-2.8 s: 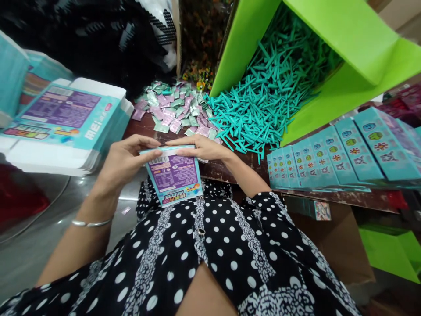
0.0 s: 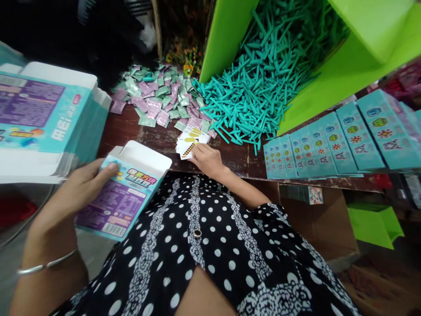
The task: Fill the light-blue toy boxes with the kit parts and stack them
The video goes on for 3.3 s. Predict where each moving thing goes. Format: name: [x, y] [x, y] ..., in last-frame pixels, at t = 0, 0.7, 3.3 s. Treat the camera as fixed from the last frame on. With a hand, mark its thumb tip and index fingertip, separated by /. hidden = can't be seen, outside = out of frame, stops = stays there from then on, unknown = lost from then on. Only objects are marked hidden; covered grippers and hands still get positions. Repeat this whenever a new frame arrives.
light-blue toy box: [123, 195] [129, 194] [134, 183]
white pickaxe instruction card: [189, 147] hidden [149, 113]
left hand: [120, 166]/[114, 174] [130, 163]/[133, 167] [133, 157]/[138, 160]

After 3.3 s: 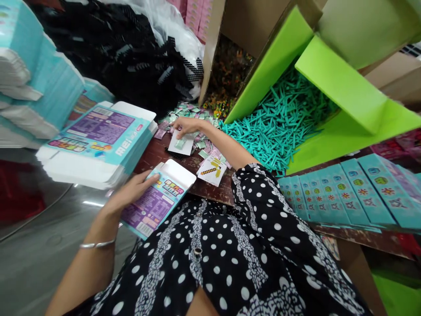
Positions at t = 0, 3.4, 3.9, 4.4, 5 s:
light-blue toy box: [157, 200] [166, 187] [166, 187] [167, 187] [175, 186]
bag of colorful mini blocks: hidden hidden hidden [217, 106] [187, 146]
left hand: [165, 177]/[164, 179] [163, 163]/[159, 172] [162, 164]/[160, 171] [162, 163]/[160, 170] [162, 169]/[165, 162]
right hand: [180, 140]/[181, 134] [204, 105]/[211, 105] [215, 110]/[222, 95] [215, 96]/[218, 89] [190, 131]/[193, 120]

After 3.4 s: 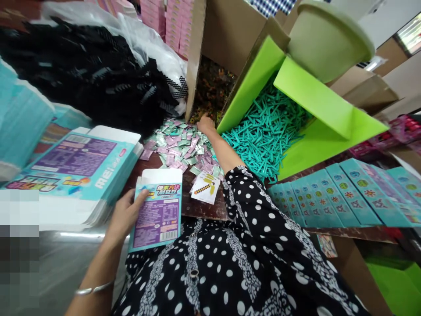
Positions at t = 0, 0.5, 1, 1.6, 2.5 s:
light-blue toy box: [158, 213] [158, 213] [159, 213] [168, 211] [181, 218]
bag of colorful mini blocks: hidden hidden [205, 120] [178, 168] hidden
left hand: [152, 188]/[148, 196] [151, 189]/[149, 195] [152, 188]/[150, 194] [152, 196]/[154, 186] [171, 201]/[162, 183]
right hand: [191, 120]/[198, 119] [203, 123]/[209, 109] [202, 110]/[204, 104] [180, 153]/[182, 141] [199, 194]/[199, 199]

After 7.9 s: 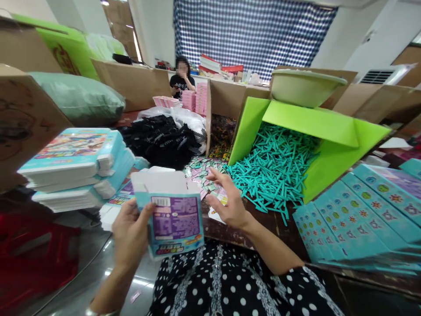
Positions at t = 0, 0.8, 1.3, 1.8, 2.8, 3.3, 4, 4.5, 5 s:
light-blue toy box: [172, 218] [197, 234] [197, 235] [199, 232] [177, 206] [183, 250] [169, 253] [171, 253] [173, 248]
white pickaxe instruction card: [216, 213] [216, 213] [216, 213] [216, 213] [216, 213] [216, 213] [216, 213] [218, 213] [219, 183]
left hand: [158, 200]/[151, 197] [176, 208]/[177, 210] [185, 213]/[184, 210] [182, 216]/[184, 206] [157, 206]/[148, 200] [176, 251]/[180, 227] [177, 230]/[170, 234] [178, 232]/[172, 237] [181, 227]/[175, 234]
right hand: [206, 199]/[206, 171] [204, 201]/[208, 201] [195, 214]/[190, 211] [201, 206]/[192, 209] [208, 226]/[206, 196] [202, 222]/[200, 219] [215, 218]/[218, 213] [219, 217]/[217, 221] [222, 185]/[216, 181]

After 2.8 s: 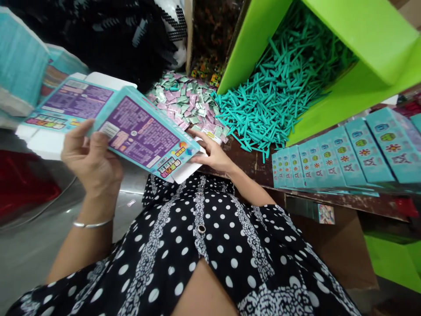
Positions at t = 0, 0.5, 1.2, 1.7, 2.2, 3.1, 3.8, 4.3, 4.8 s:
light-blue toy box: [145, 136] [161, 182] [147, 182] [149, 182] [152, 177] [152, 174] stops
white pickaxe instruction card: [204, 145] [204, 145] [204, 145] [201, 149] [204, 114] [180, 97] hidden hidden hidden
left hand: [110, 134]/[93, 123] [152, 183]/[154, 160] [152, 162]/[146, 165] [155, 164]/[149, 168] [157, 160]/[152, 165] [154, 151]/[155, 161] [155, 150]/[159, 159] stops
right hand: [189, 161]/[186, 129] [181, 157]/[180, 153] [197, 153]/[201, 149] [202, 153]/[199, 156] [208, 117]/[200, 112] [180, 94]/[172, 90] outside [171, 33]/[169, 30] outside

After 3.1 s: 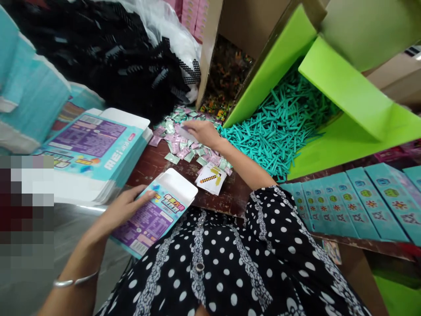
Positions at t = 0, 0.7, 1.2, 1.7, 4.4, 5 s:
light-blue toy box: [153, 215] [155, 212] [154, 211] [154, 213] [169, 195] [159, 193]
black plastic toy plate: hidden hidden [175, 51] [175, 42] hidden hidden
left hand: [159, 191]/[157, 196] [160, 188]/[161, 194] [158, 187]/[163, 192] [159, 188]/[162, 193] [169, 177]/[164, 180] [156, 173]/[152, 178]
right hand: [189, 130]/[182, 125] [186, 39]/[181, 41] [186, 78]/[184, 75] [193, 55]/[188, 45] [196, 134]/[196, 136] unknown

